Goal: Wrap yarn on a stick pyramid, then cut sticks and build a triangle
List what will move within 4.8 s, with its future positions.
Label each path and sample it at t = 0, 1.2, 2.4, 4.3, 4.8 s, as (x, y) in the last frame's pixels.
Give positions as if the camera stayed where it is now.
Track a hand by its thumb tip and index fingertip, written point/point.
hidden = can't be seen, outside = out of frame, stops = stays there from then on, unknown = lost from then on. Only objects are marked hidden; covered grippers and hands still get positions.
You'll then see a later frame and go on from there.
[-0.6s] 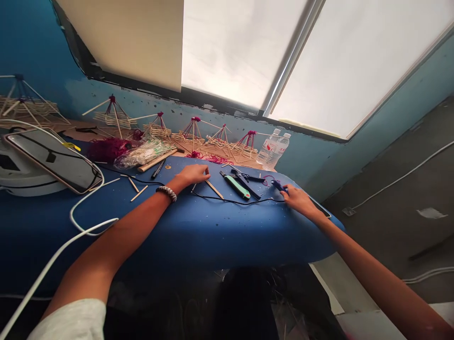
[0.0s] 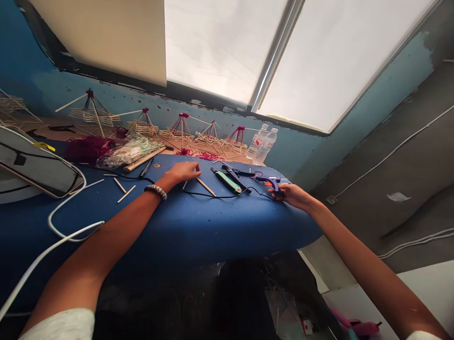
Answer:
dark-handled pliers: (234, 174) (234, 174) (227, 167) hidden (122, 139)
left hand: (200, 174)/(197, 172) (200, 174)/(197, 172) (199, 174)/(196, 173) (198, 175)/(197, 174) (197, 170)/(183, 173)
right hand: (276, 187)/(270, 187) (275, 180)/(270, 181) (231, 174)/(228, 162) (153, 115)/(136, 112) (224, 158)/(217, 161)

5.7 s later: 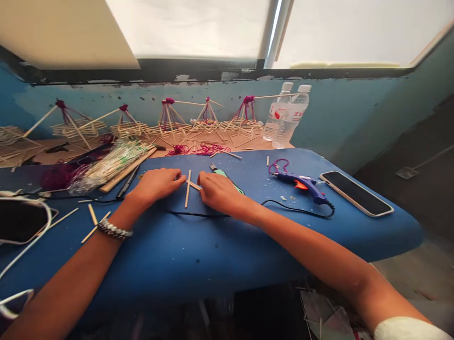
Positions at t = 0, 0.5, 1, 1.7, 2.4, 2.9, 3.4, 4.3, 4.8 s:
short wooden stick: (188, 188) (190, 179) (180, 183) (180, 167) (173, 159) (170, 159) (170, 159) (171, 176) (171, 183)
short wooden stick: (199, 189) (198, 181) (202, 169) (205, 179) (194, 158) (190, 154) (192, 156) (187, 159) (191, 166)
short wooden stick: hidden hidden hidden (202, 163) (199, 162) (199, 162) (200, 164) (185, 186) (186, 195)
left hand: (185, 178)/(176, 184) (187, 169)/(181, 184) (195, 162)/(195, 170) (186, 167)/(185, 167) (181, 153)/(186, 153) (184, 149)/(182, 154) (184, 150)/(185, 152) (178, 149)/(182, 151) (183, 153)/(189, 157)
right hand: (205, 187)/(199, 185) (205, 188)/(204, 186) (206, 175)/(207, 174) (208, 169)/(208, 171) (203, 170)/(201, 169) (204, 171)/(201, 170) (204, 172)/(201, 171) (187, 183)/(189, 188) (190, 195)/(191, 200)

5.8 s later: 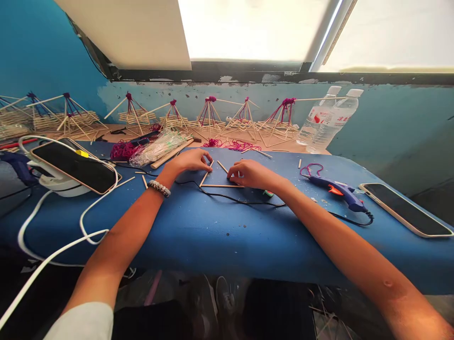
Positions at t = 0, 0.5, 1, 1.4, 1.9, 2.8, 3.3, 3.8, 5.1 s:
short wooden stick: (226, 171) (231, 172) (232, 172) stops
left hand: (211, 172)/(211, 163) (216, 169)/(219, 164) (218, 172)/(221, 164) (220, 171)/(222, 164) (221, 170)/(222, 162) (222, 168)/(223, 161) (222, 167)/(223, 161) (205, 156)/(216, 154) (220, 165)/(220, 163)
right hand: (234, 180)/(228, 180) (239, 180)/(231, 180) (242, 180)/(234, 181) (241, 180)/(233, 181) (244, 180)/(235, 182) (248, 180)/(237, 183) (244, 178)/(236, 180) (235, 160)/(230, 161) (235, 172)/(230, 171)

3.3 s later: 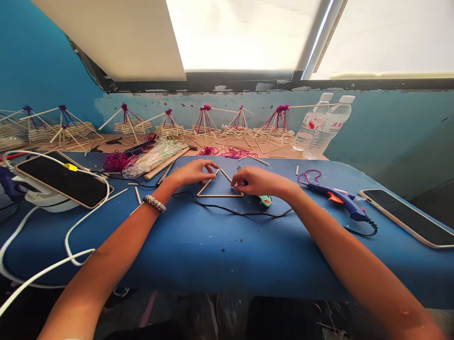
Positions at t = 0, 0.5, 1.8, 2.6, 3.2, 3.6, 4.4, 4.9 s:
left hand: (218, 177)/(219, 170) (200, 165)/(212, 163) (215, 174)/(216, 171) (215, 172)/(216, 169) (215, 173)/(216, 169) (216, 174)/(216, 170) (215, 171)/(216, 170) (210, 171)/(215, 169)
right hand: (241, 187)/(232, 190) (230, 169)/(225, 170) (231, 181)/(226, 180) stops

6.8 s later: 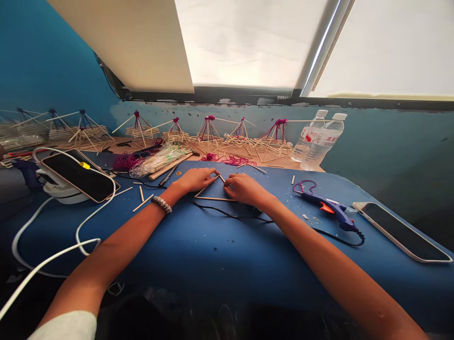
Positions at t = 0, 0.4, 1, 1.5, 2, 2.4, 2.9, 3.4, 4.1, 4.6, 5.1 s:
left hand: (215, 178)/(218, 175) (216, 179)/(218, 175) (216, 179)/(217, 175) (216, 179)/(218, 175) (215, 179)/(218, 174) (216, 179)/(218, 174) (216, 179)/(218, 174) (217, 179)/(219, 173) (216, 179)/(218, 173) (219, 186)/(208, 180) (212, 200)/(210, 188)
right hand: (226, 187)/(224, 189) (226, 188)/(224, 189) (227, 186)/(227, 190) (230, 183)/(224, 186) (231, 183)/(226, 187) (231, 183)/(230, 190) (230, 184)/(231, 191) (228, 185)/(226, 189) (227, 186)/(228, 191) (221, 198)/(223, 191) (224, 198)/(223, 190)

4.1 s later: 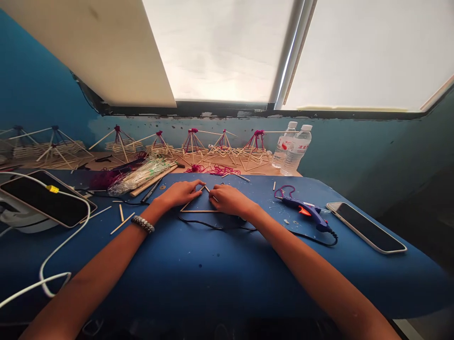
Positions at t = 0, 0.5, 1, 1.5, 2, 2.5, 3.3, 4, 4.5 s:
short wooden stick: (201, 212) (201, 212) (202, 209) (203, 200) (204, 198) (209, 197) (209, 184) hidden hidden
left hand: (202, 192)/(204, 185) (204, 199)/(193, 194) (197, 214)/(196, 202) (197, 203)/(197, 196) (192, 200)/(198, 197) (199, 197)/(200, 198) (199, 190)/(205, 189) (201, 173)/(201, 172) (215, 179)/(215, 187)
right hand: (212, 198)/(213, 203) (206, 211)/(209, 203) (210, 210)/(209, 202) (218, 199)/(213, 199) (218, 199)/(211, 192) (216, 196)/(216, 198) (215, 186)/(213, 185) (226, 172)/(218, 166) (215, 166)/(217, 170)

